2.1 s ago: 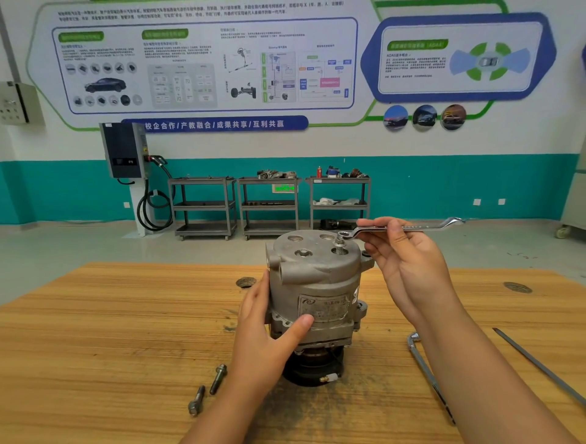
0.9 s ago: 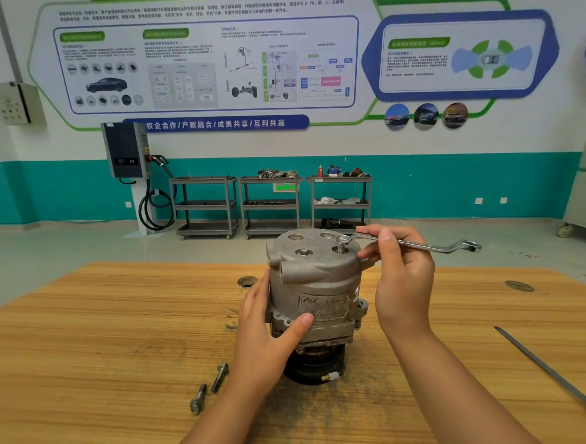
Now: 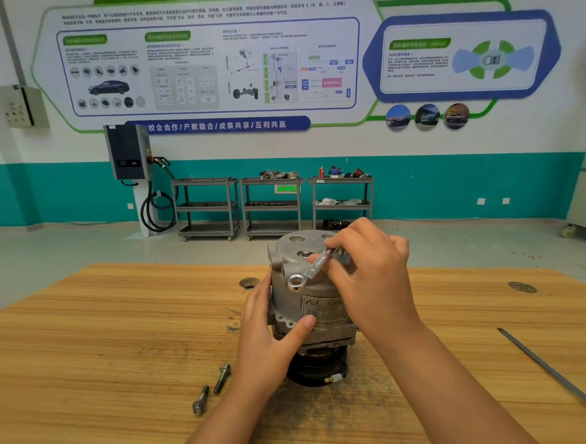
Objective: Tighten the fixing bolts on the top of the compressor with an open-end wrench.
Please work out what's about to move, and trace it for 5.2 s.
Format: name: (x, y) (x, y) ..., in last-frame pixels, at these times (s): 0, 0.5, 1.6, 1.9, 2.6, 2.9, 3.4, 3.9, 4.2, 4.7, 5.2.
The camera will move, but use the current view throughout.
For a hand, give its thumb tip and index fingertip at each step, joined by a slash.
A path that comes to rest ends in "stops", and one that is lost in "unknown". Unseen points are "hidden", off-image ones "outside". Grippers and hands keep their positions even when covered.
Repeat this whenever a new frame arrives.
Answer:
silver offset ring wrench: (317, 264) (365, 251) (404, 229) (402, 236) (404, 245) (361, 259) (323, 261) (405, 222) (405, 227) (405, 234) (377, 260)
right hand: (323, 257)/(327, 250) (333, 238)/(333, 225) (393, 223)/(383, 222) (393, 226)/(384, 228) (379, 232)/(369, 229) (343, 240)/(338, 242) (329, 252)/(317, 240) (379, 216)/(380, 212) (387, 218)/(387, 217) (381, 224)/(379, 222) (349, 239)/(345, 241)

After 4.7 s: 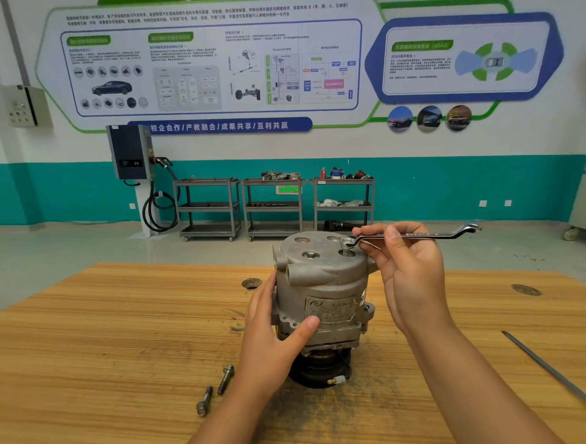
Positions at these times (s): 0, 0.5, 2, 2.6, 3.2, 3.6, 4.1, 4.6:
silver offset ring wrench: (411, 236) (383, 262) (411, 228) (412, 237) (346, 269) (357, 262) (410, 229) (412, 238)
right hand: (387, 226)/(384, 224) (355, 241)/(350, 243) (390, 221)/(384, 218) (384, 226)/(377, 228) (333, 247)/(338, 253) (343, 247)/(340, 240) (388, 221)/(379, 219) (383, 230)/(375, 229)

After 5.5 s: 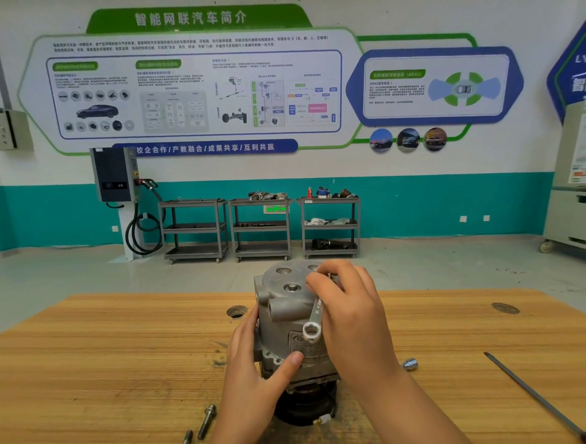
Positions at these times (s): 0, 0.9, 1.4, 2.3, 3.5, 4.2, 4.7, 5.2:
silver offset ring wrench: (318, 307) (385, 261) (385, 275) (343, 288) (378, 260) (379, 260) (379, 258) (384, 270)
right hand: (326, 288)/(311, 283) (358, 259)/(360, 252) (351, 265)/(351, 265) (329, 276)/(323, 268) (359, 259)/(356, 254) (362, 259)/(356, 258) (369, 258)/(353, 257) (365, 264)/(358, 262)

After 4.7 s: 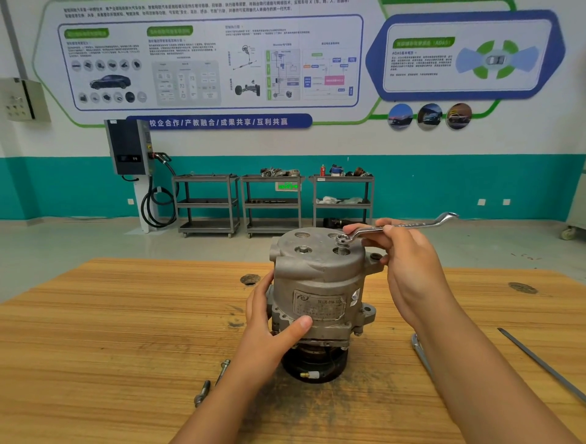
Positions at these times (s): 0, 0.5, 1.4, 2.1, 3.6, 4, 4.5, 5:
silver offset ring wrench: (399, 226) (404, 237) (313, 260) (410, 224) (397, 255) (323, 262) (390, 219) (403, 227)
right hand: (388, 226)/(372, 224) (385, 231)/(377, 228) (327, 246)/(324, 247) (394, 221)/(402, 208) (381, 239)/(377, 238) (323, 250)/(317, 242) (355, 209)/(345, 198) (397, 219)/(390, 214)

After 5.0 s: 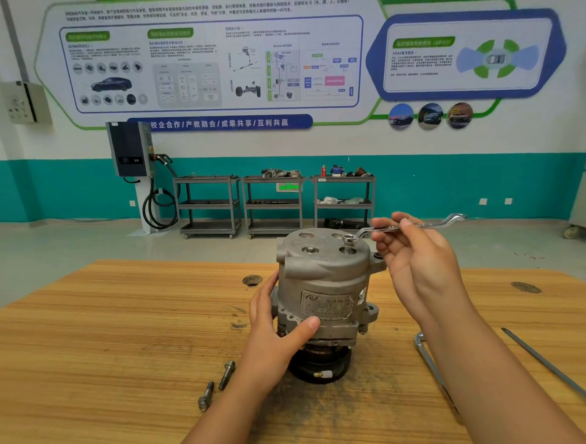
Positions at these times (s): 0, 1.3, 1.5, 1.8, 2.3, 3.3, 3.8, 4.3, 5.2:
silver offset ring wrench: (406, 227) (351, 269) (334, 266) (408, 226) (413, 230) (406, 230) (403, 259) (340, 265) (406, 232)
right hand: (400, 220)/(393, 215) (337, 248)/(335, 246) (331, 249)/(325, 250) (378, 213)/(368, 210) (405, 221)/(402, 214) (398, 221)/(394, 219) (396, 241)/(382, 238) (328, 253)/(332, 241) (406, 222)/(389, 222)

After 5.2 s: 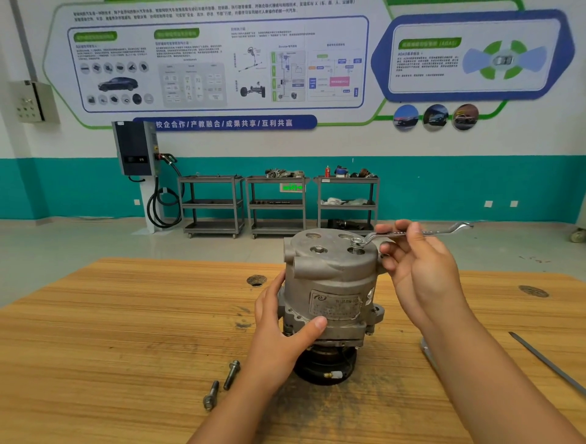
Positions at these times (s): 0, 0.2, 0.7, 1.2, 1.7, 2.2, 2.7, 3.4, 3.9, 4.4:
silver offset ring wrench: (414, 233) (422, 244) (374, 264) (373, 260) (420, 231) (421, 243) (411, 256) (407, 219) (418, 226) (414, 232)
right hand: (414, 223)/(397, 223) (421, 232)/(403, 235) (360, 243)/(349, 246) (349, 238)/(343, 234) (414, 220)/(404, 221) (421, 233)/(402, 233) (401, 233)/(372, 238) (377, 204)/(360, 209) (420, 214)/(407, 219) (414, 221)/(402, 222)

